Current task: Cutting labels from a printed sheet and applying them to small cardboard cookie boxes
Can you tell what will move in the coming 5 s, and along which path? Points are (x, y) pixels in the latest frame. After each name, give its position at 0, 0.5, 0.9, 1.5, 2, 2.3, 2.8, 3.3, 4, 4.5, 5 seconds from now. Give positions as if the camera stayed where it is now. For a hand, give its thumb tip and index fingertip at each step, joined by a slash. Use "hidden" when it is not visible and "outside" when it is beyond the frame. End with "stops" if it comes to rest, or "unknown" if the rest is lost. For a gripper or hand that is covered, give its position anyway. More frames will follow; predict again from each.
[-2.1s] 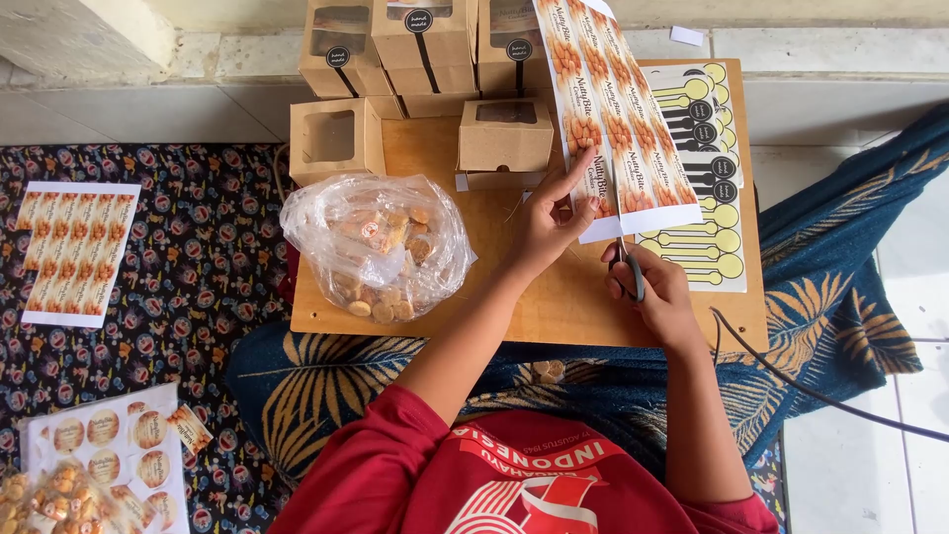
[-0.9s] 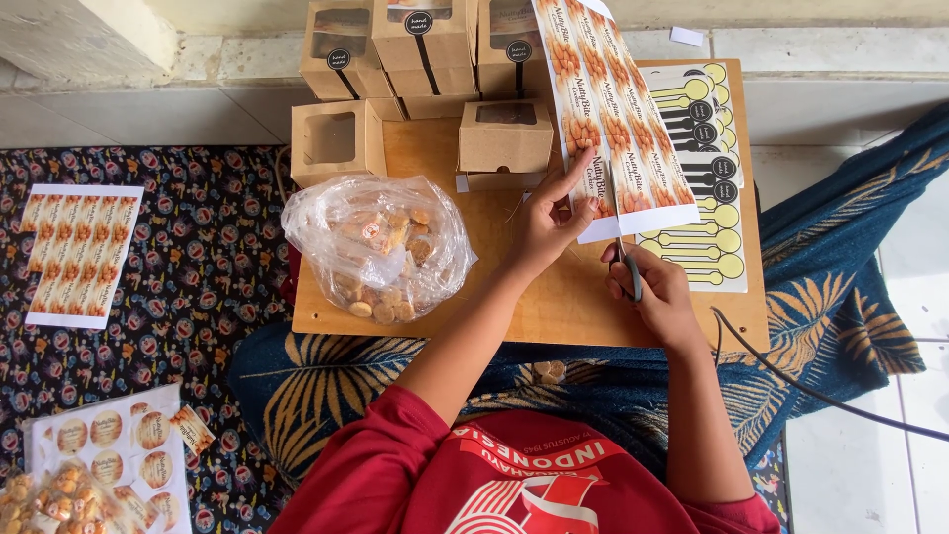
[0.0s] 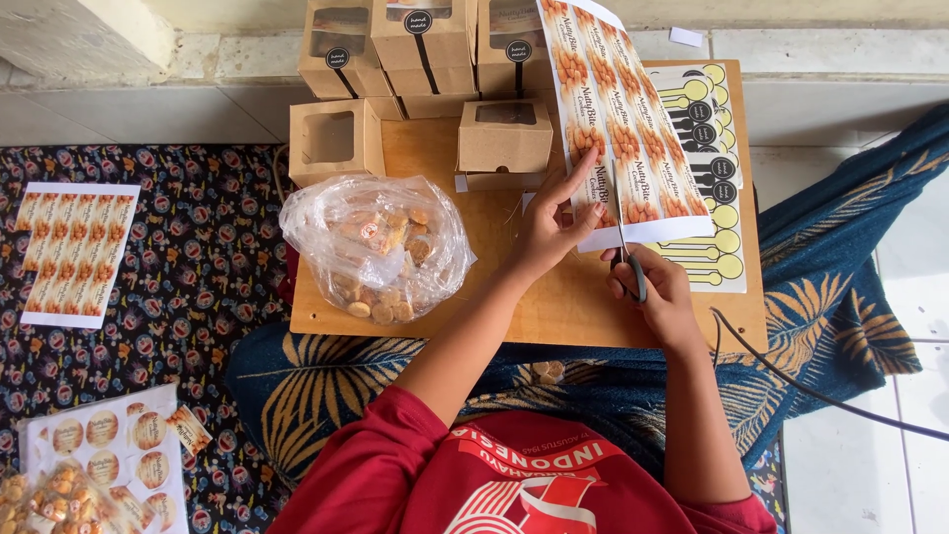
printed NuttyBite label sheet: (623, 125) (623, 123) (621, 124) (621, 123) (622, 124) (622, 123) (619, 125) (630, 138) (635, 144) (650, 150) (652, 150)
right hand: (618, 260)/(605, 268) (619, 259)/(606, 270) (618, 259)/(607, 274) (616, 259)/(603, 268) (618, 261)/(605, 266) (617, 261)/(604, 269) (617, 261)/(605, 269) (626, 277)/(611, 283) (632, 277)/(607, 280) (625, 255)/(609, 281) (625, 254)/(609, 284)

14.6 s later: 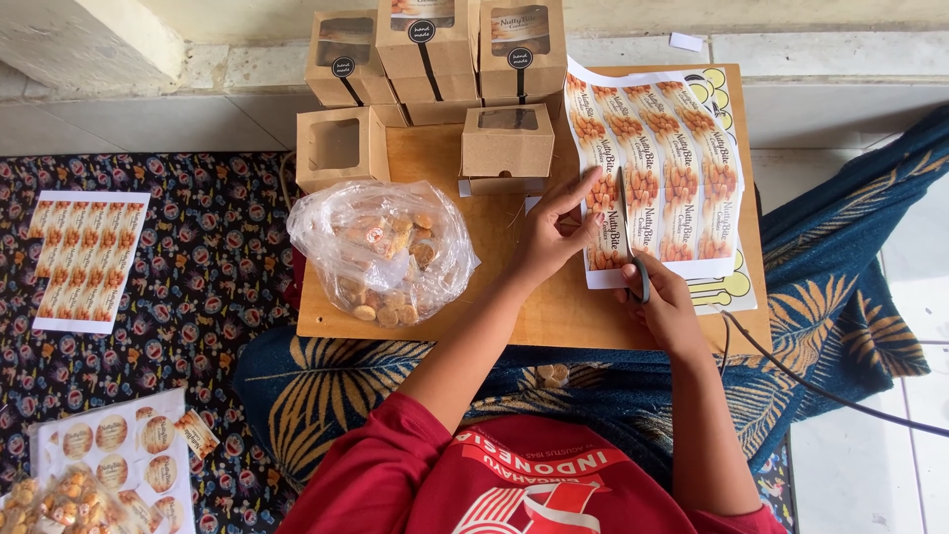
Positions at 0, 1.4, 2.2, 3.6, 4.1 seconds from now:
printed NuttyBite label sheet: (654, 168) (661, 191) (557, 173) (521, 188) (502, 167)
black-handled scissors: (629, 245) (636, 253) (626, 270) (693, 208) (605, 305)
left hand: (600, 220)/(597, 170) (613, 170)/(625, 141) (577, 265)/(533, 213) (549, 271)/(528, 245) (541, 243)/(535, 224)
right hand: (628, 266)/(614, 275) (664, 288)/(614, 270) (659, 297)/(607, 289) (665, 233)/(663, 208) (619, 325)/(605, 342)

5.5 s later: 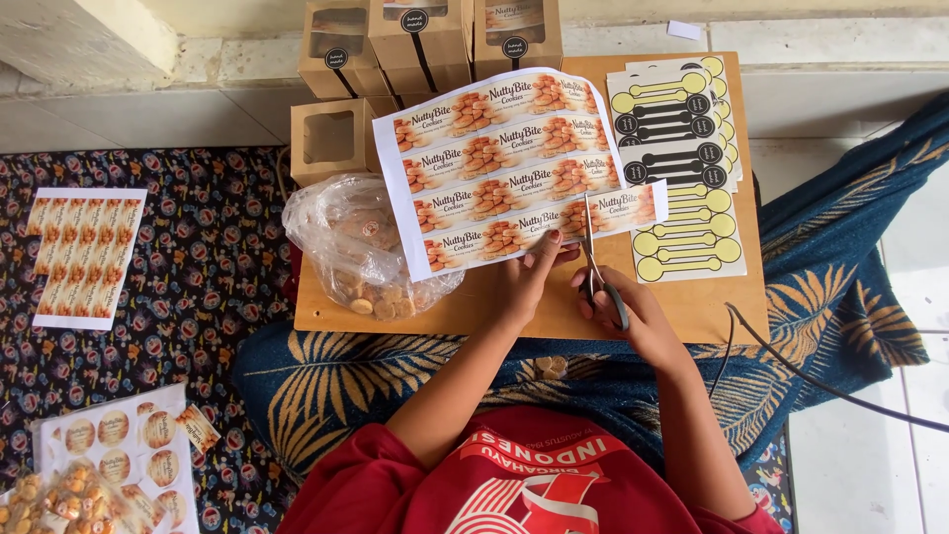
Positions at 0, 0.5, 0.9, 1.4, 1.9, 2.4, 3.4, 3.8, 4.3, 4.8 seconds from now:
left hand: (556, 241)/(545, 218) (558, 243)/(534, 212) (557, 242)/(532, 210) (557, 245)/(547, 220) (559, 239)/(558, 223) (558, 238)/(562, 228) (558, 238)/(559, 228) (559, 236)/(561, 229) (558, 237)/(564, 230) (560, 239)/(550, 215)

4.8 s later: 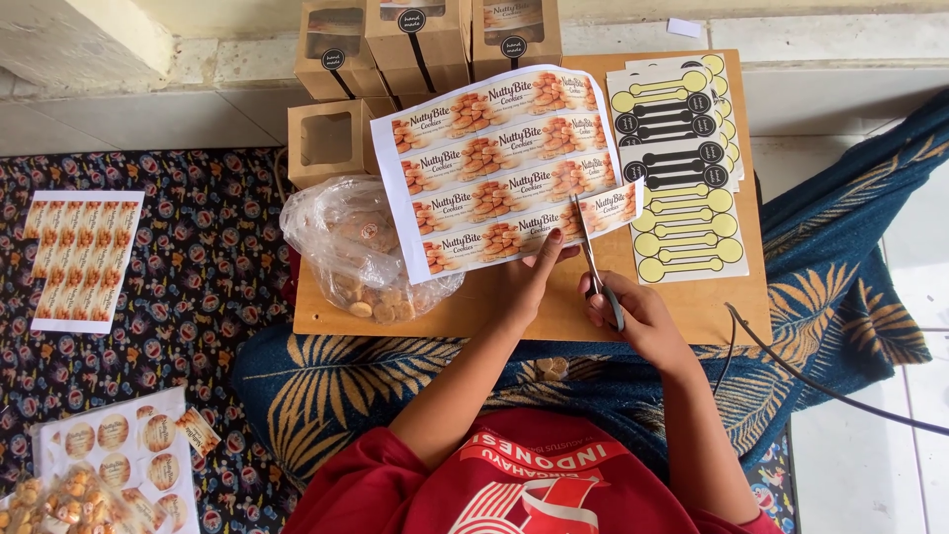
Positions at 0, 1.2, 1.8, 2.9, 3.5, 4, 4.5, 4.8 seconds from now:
black-handled scissors: (592, 263) (593, 260) (594, 260) (594, 260) (595, 260) (595, 261) (594, 262) (616, 270)
left hand: (560, 239)/(550, 215) (571, 238)/(581, 243) (571, 238)/(578, 243) (572, 238)/(579, 243) (572, 237)/(579, 242) (571, 237)/(578, 243) stops
right hand: (592, 293)/(579, 295) (597, 289)/(579, 288) (596, 290)/(580, 286) (595, 289)/(578, 288) (597, 290)/(579, 288) (597, 290)/(578, 284) (596, 299)/(581, 289) (624, 302)/(607, 286)

